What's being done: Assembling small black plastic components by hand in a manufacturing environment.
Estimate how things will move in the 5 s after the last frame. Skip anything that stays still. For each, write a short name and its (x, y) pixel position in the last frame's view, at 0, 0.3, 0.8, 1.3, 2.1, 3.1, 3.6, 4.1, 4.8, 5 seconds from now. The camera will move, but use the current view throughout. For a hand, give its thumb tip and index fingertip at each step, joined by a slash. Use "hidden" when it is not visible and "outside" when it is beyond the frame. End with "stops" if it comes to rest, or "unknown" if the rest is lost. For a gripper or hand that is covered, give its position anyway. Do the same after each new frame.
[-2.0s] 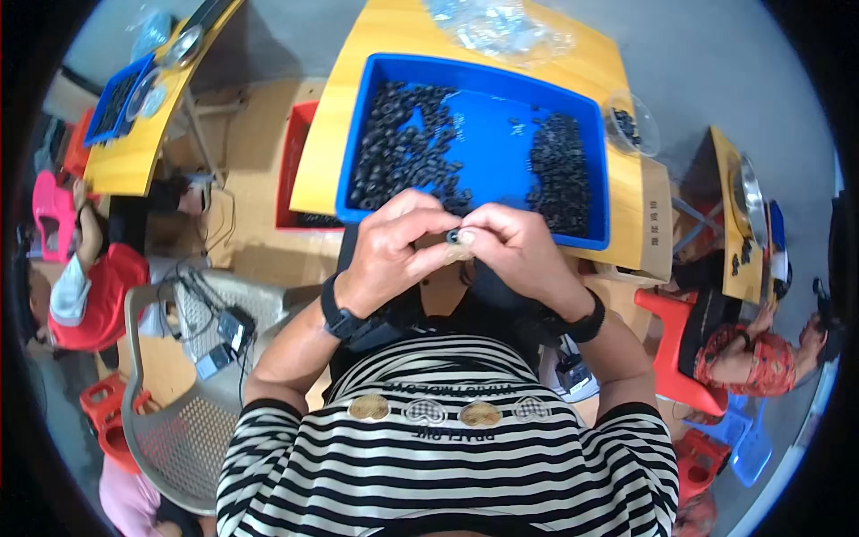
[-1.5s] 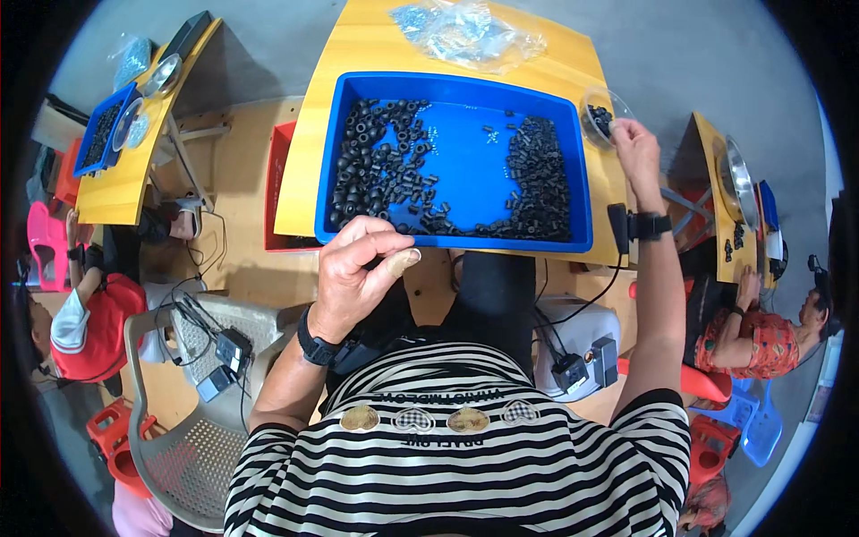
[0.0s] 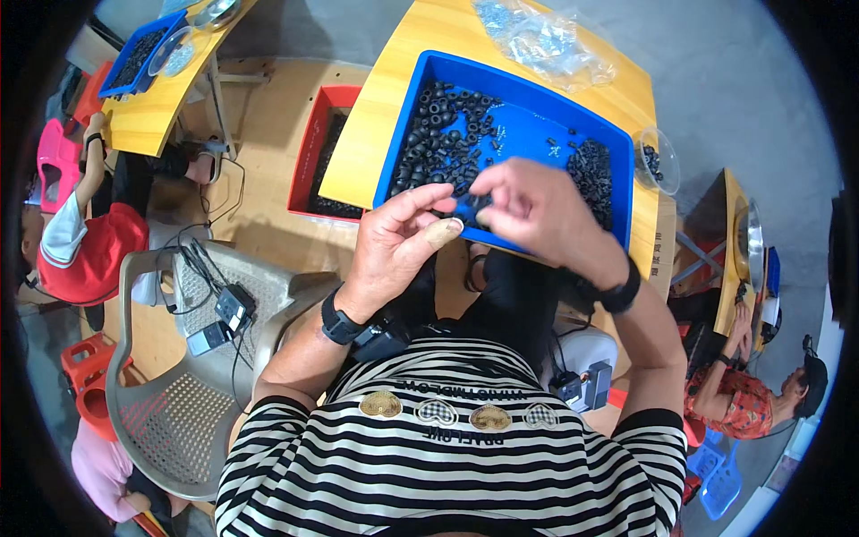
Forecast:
round black plastic housing: (479, 204) (469, 242) (458, 240) (442, 229) (486, 217) (488, 240) (482, 246) (485, 235) (479, 231) (477, 227)
small metal spring: hidden hidden hidden (508, 157) (498, 227) (496, 242) (495, 240) (493, 237) (490, 232) (491, 230)
left hand: (454, 227)/(451, 195) (457, 246)/(467, 219) (456, 250)/(465, 232) (444, 242)/(451, 218) (482, 225)/(491, 199) (487, 251)/(497, 226) (485, 254)/(495, 230) (481, 248)/(492, 222) (473, 245)/(488, 215) (474, 243)/(486, 212)
right hand: (489, 217)/(485, 193) (480, 245)/(473, 229) (512, 162)/(513, 146) (514, 163)/(514, 155) (503, 230)/(508, 222) (504, 249)/(501, 229) (502, 242)/(483, 232) (503, 238)/(494, 224) (494, 239)/(492, 223) (493, 236)/(491, 221)

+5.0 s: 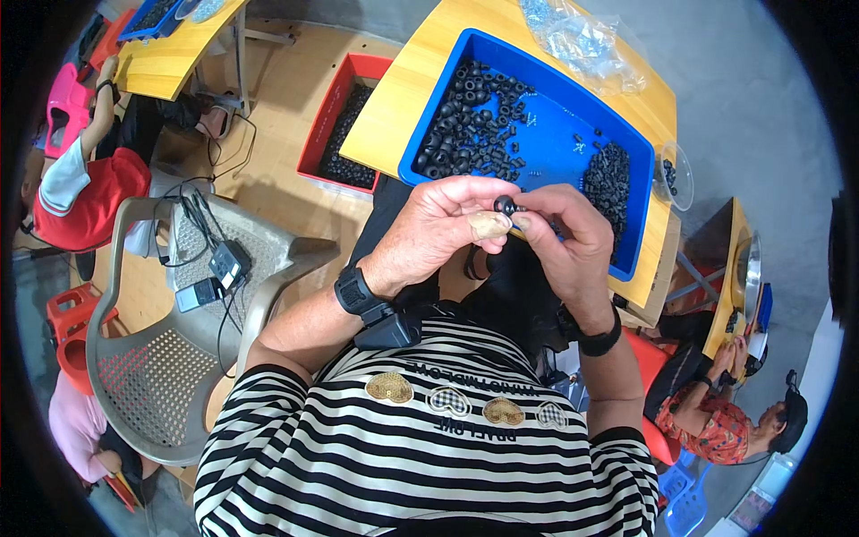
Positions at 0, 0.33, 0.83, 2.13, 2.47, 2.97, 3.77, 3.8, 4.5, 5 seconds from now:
round black plastic housing: (505, 204) (501, 197) (506, 207) (511, 202) (511, 210) (507, 214) (482, 210) (480, 210) (473, 207) (470, 204)
small metal spring: (519, 208) (518, 198) (545, 204) (538, 214) (530, 217) (516, 216) (488, 210) (484, 210) (477, 207) (474, 204)
left hand: (500, 219)/(515, 191) (498, 213)/(508, 180) (498, 220)/(510, 191) (504, 218)/(512, 186) (510, 228)/(515, 195) (506, 232)/(511, 202) (481, 232)/(490, 200) (477, 232)/(487, 200) (475, 229)/(480, 196) (471, 223)/(478, 192)
right hand: (520, 215)/(521, 199) (517, 209)/(519, 194) (544, 213)/(550, 198) (541, 224)/(547, 210) (536, 227)/(542, 212) (527, 223)/(529, 212) (582, 195)/(584, 182) (583, 195)/(585, 183) (549, 184)/(546, 170) (530, 173)/(529, 158)

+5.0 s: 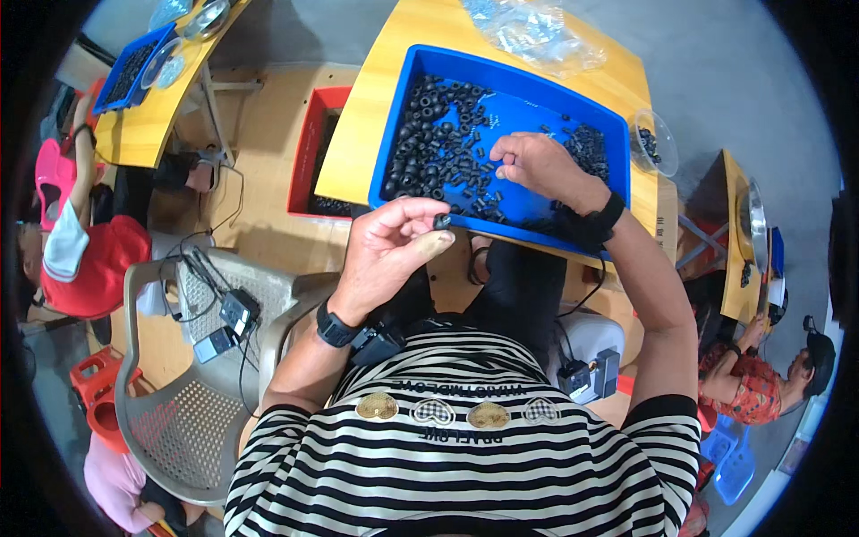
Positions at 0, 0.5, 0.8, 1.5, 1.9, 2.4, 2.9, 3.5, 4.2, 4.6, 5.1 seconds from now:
round black plastic housing: (442, 222) (441, 214) (458, 207) (483, 218) (477, 218) (471, 224) (472, 235) hidden hidden hidden hidden
small metal spring: (446, 220) (445, 212) (462, 204) hidden hidden hidden hidden hidden hidden hidden hidden
small black plastic plunger: hidden (493, 164) (505, 184) (500, 201) (490, 211) (485, 223) (483, 236) hidden hidden hidden hidden
left hand: (446, 239)/(447, 208) (443, 236)/(444, 203) (460, 227)/(463, 194) (480, 241)/(483, 202) (476, 234)/(477, 203) (472, 246)/(475, 211) (475, 253)/(478, 222) (473, 251)/(478, 223) (422, 325)/(428, 298) (400, 296)/(407, 278) (411, 247)/(422, 224)
right hand: (505, 175)/(501, 160) (499, 175)/(492, 162) (508, 194)/(500, 175) (507, 213)/(497, 188) (495, 218)/(494, 199) (492, 231)/(485, 209) (489, 238)/(462, 225) (485, 242)/(457, 240) (438, 327)/(438, 339) (496, 275)/(492, 274) (502, 182)/(495, 163)

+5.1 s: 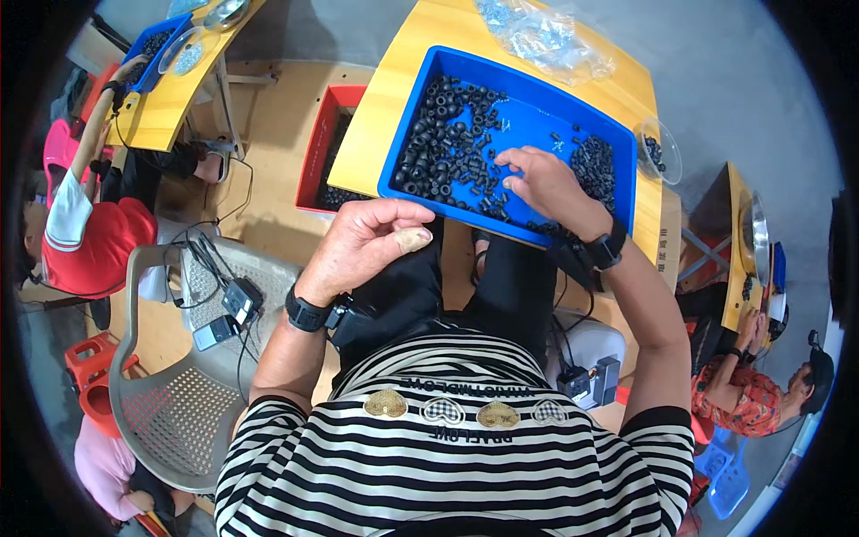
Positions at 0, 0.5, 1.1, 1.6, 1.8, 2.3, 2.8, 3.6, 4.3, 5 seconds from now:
round black plastic housing: hidden hidden hidden hidden (443, 193) (477, 186) (451, 185) (461, 194) (462, 195) (474, 198)
left hand: (420, 238)/(431, 216) (409, 225)/(419, 207) (410, 222)/(419, 206) (416, 218)/(425, 201) (419, 216)/(428, 198) (465, 194)/(473, 164) (436, 183)/(457, 173) (460, 212)/(462, 175) (457, 208)/(468, 179) (454, 202)/(474, 190)
right hand: (510, 181)/(503, 163) (483, 175)/(476, 167) (455, 194)/(452, 187) (456, 194)/(446, 184) (457, 195)/(448, 184) (485, 193)/(490, 173) (535, 188)/(532, 172) (498, 210)/(497, 193) (480, 215)/(484, 200) (475, 210)/(478, 188)

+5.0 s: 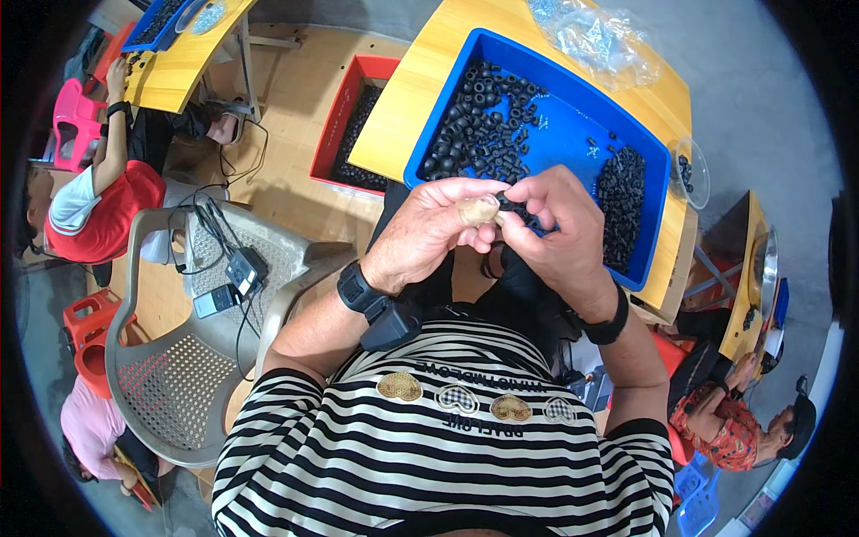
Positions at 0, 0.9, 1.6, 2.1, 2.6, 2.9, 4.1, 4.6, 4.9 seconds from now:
round black plastic housing: (507, 201) (495, 207) (501, 202) (503, 206) (507, 216) (520, 228) (518, 214) stops
left hand: (487, 203)/(508, 191) (477, 193)/(506, 205) (474, 190)/(495, 200) (495, 218)/(504, 192) (501, 233)/(508, 204) (510, 245)/(517, 218) (511, 231)/(521, 200) stops
right hand: (507, 214)/(515, 193) (497, 221)/(502, 199) (506, 218)/(506, 194) (508, 223)/(508, 194) (514, 228)/(519, 204) (523, 238)/(531, 215) (523, 236)/(526, 226) (554, 194)/(552, 182) (549, 188)/(550, 184)

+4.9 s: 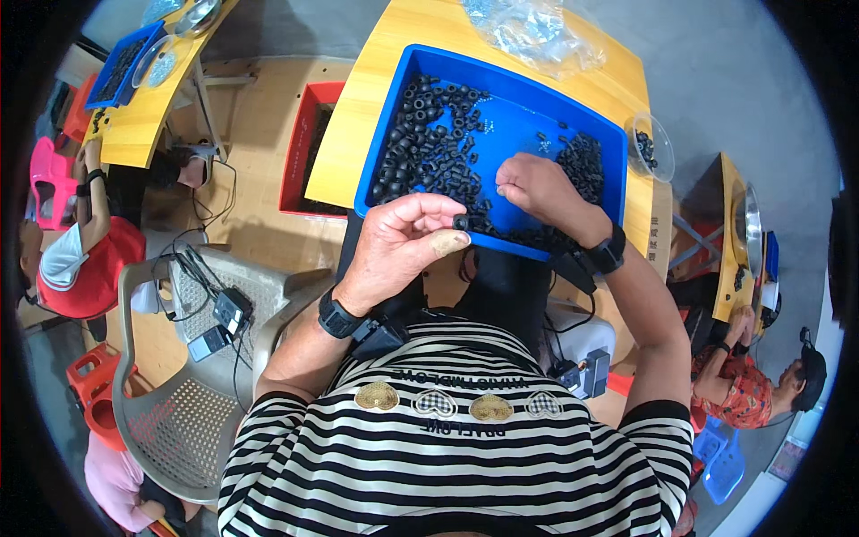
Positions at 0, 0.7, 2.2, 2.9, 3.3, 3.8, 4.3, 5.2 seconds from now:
round black plastic housing: (462, 222) (472, 227) (445, 225) (457, 232) (456, 238) (454, 247) stops
small metal spring: (498, 187) (480, 228) (448, 225) hidden hidden hidden hidden hidden
small black plastic plunger: hidden hidden (494, 193) (469, 236) (466, 243) (466, 253) (470, 251) (466, 246)
left hand: (462, 243)/(463, 211) (474, 247)/(476, 217) (446, 242)/(446, 211) (459, 249)/(460, 224) (460, 255)/(458, 227) (461, 266)/(458, 233) (466, 267)/(465, 241) (458, 266)/(459, 241)
right hand: (504, 190)/(505, 185) (488, 233)/(484, 220) (501, 204)/(496, 191) (480, 242)/(461, 223) (476, 244)/(464, 227) (476, 254)/(471, 246) (481, 251)/(469, 239) (471, 252)/(458, 236)

